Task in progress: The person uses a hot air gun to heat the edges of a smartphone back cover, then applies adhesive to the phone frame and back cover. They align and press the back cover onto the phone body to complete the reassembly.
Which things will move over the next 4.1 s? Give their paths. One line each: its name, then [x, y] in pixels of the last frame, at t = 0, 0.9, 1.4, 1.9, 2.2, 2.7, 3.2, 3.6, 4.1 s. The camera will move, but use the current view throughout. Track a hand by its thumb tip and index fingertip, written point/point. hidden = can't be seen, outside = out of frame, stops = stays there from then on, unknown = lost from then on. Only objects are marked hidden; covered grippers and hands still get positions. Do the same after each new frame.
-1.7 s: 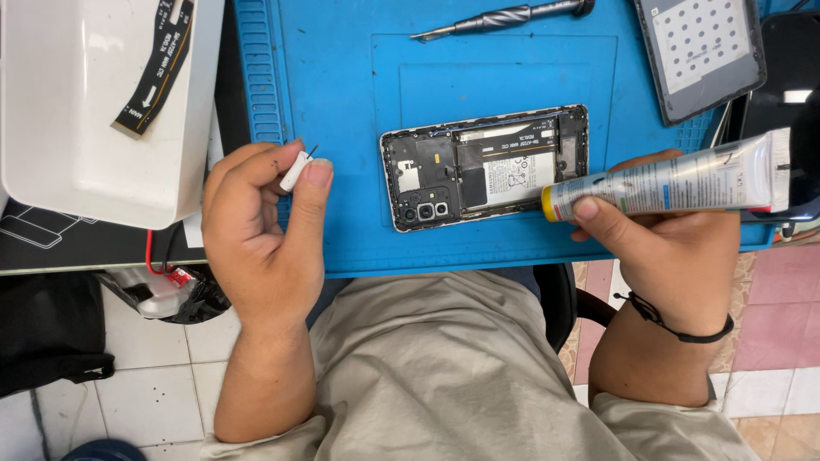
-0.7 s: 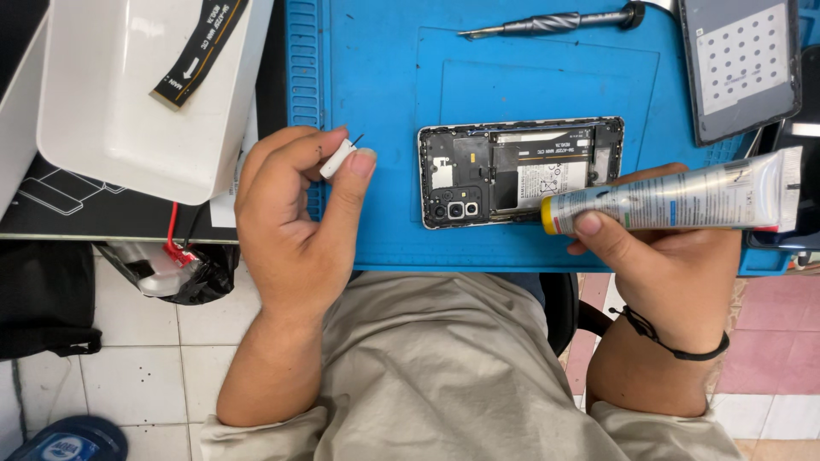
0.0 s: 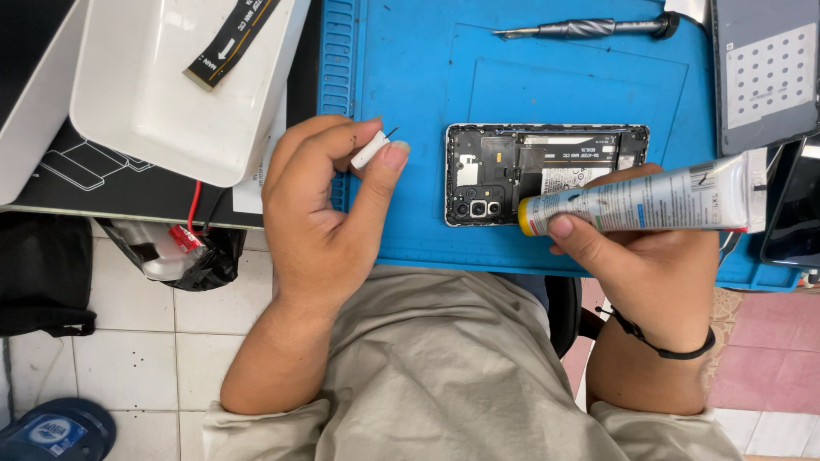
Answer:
silver and yellow glue tube: [643, 202] [609, 201] [586, 197] [595, 191] [748, 145] [767, 204] [744, 262] [741, 261] [757, 274]
small white glue cap with pin: [369, 150] [363, 156] [358, 158] [360, 159] [350, 164] hidden hidden hidden hidden
left hand: [401, 156]/[377, 137] [401, 160]/[376, 141] [402, 160]/[377, 141] [403, 160]/[380, 144] [387, 160]/[379, 158] [447, 244]/[450, 256] [477, 257]/[478, 288] [485, 252]/[483, 284] [489, 253]/[496, 280]
right hand: [557, 222]/[582, 200] [529, 222]/[555, 201] [512, 221]/[535, 199] [521, 214]/[550, 184] [767, 181]/[703, 165] [747, 238]/[710, 215] [651, 281]/[644, 224] [643, 281]/[641, 220] [643, 290]/[650, 228]

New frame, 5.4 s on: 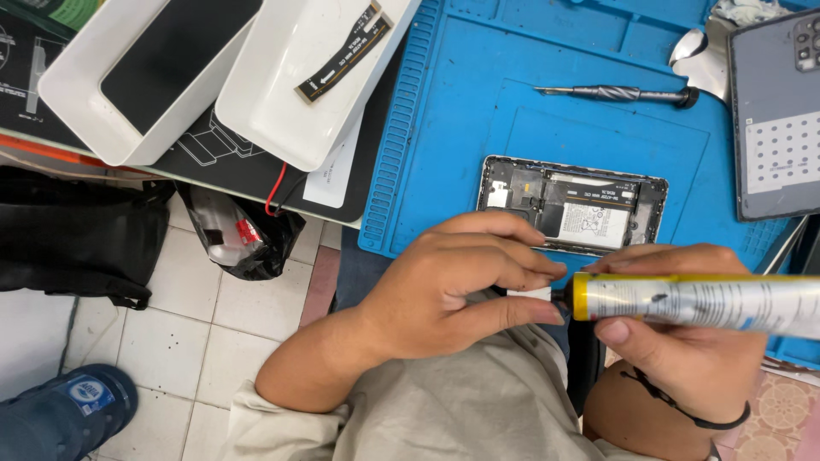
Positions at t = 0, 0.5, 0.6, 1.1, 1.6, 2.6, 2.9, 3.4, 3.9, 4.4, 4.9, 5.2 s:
silver and yellow glue tube: [711, 301] [669, 116] [494, 61] outside outside [317, 5] stops
small white glue cap with pin: [529, 295] [479, 187] [405, 135] [198, 15] [216, 30] [261, 68] stops
white phone back cover with grey inner side: [782, 118] [782, 118] [781, 122] [780, 136] [767, 133] [763, 308] [642, 202] [574, 201] [570, 200] [572, 198] [573, 196] [581, 199]
left hand: [545, 321]/[537, 292] [542, 218]/[543, 111] [464, 156]/[457, 69] [248, 37]/[225, 3] [323, 97]/[269, 22] [687, 283]/[726, 226] [508, 234]/[556, 127] [494, 256]/[509, 182] [496, 246]/[501, 195] [507, 240]/[504, 195] [515, 232]/[520, 181] [561, 238]/[567, 170]
right hand: [601, 315]/[635, 270] [670, 198]/[639, 143] [749, 186]/[706, 116] [805, 172]/outside [768, 156]/[815, 147] outside/[706, 285] [656, 272]/[676, 167] [598, 258]/[579, 198] [596, 255]/[576, 194] [571, 254]/[575, 189] [594, 250]/[589, 176] [618, 247]/[618, 172]

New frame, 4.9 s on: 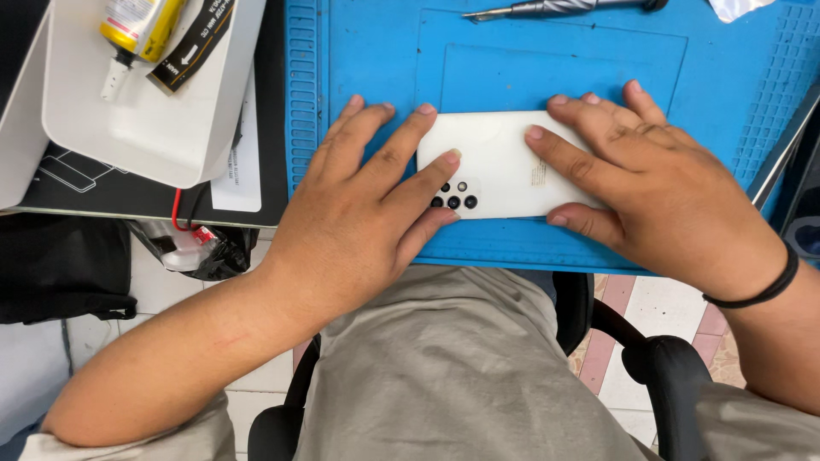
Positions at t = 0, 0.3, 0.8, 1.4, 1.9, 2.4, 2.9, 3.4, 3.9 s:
white phone back cover with grey inner side: [519, 165] [529, 167] [527, 163] [533, 162] [538, 164] [537, 163] [519, 176] [522, 172] [548, 169]
left hand: [454, 219]/[451, 160] [507, 218]/[503, 138] [573, 215]/[579, 125] [576, 212]/[578, 127] [511, 217]/[513, 131] [507, 218]/[505, 128] [451, 233]/[452, 157] [436, 225]/[438, 159] [499, 215]/[500, 133]
right hand: [553, 221]/[533, 139] [577, 216]/[563, 131] [592, 215]/[626, 111] [599, 214]/[643, 128] [587, 209]/[639, 106] [547, 202]/[586, 100] [547, 214]/[565, 118] [568, 215]/[594, 120] [529, 206]/[559, 106]

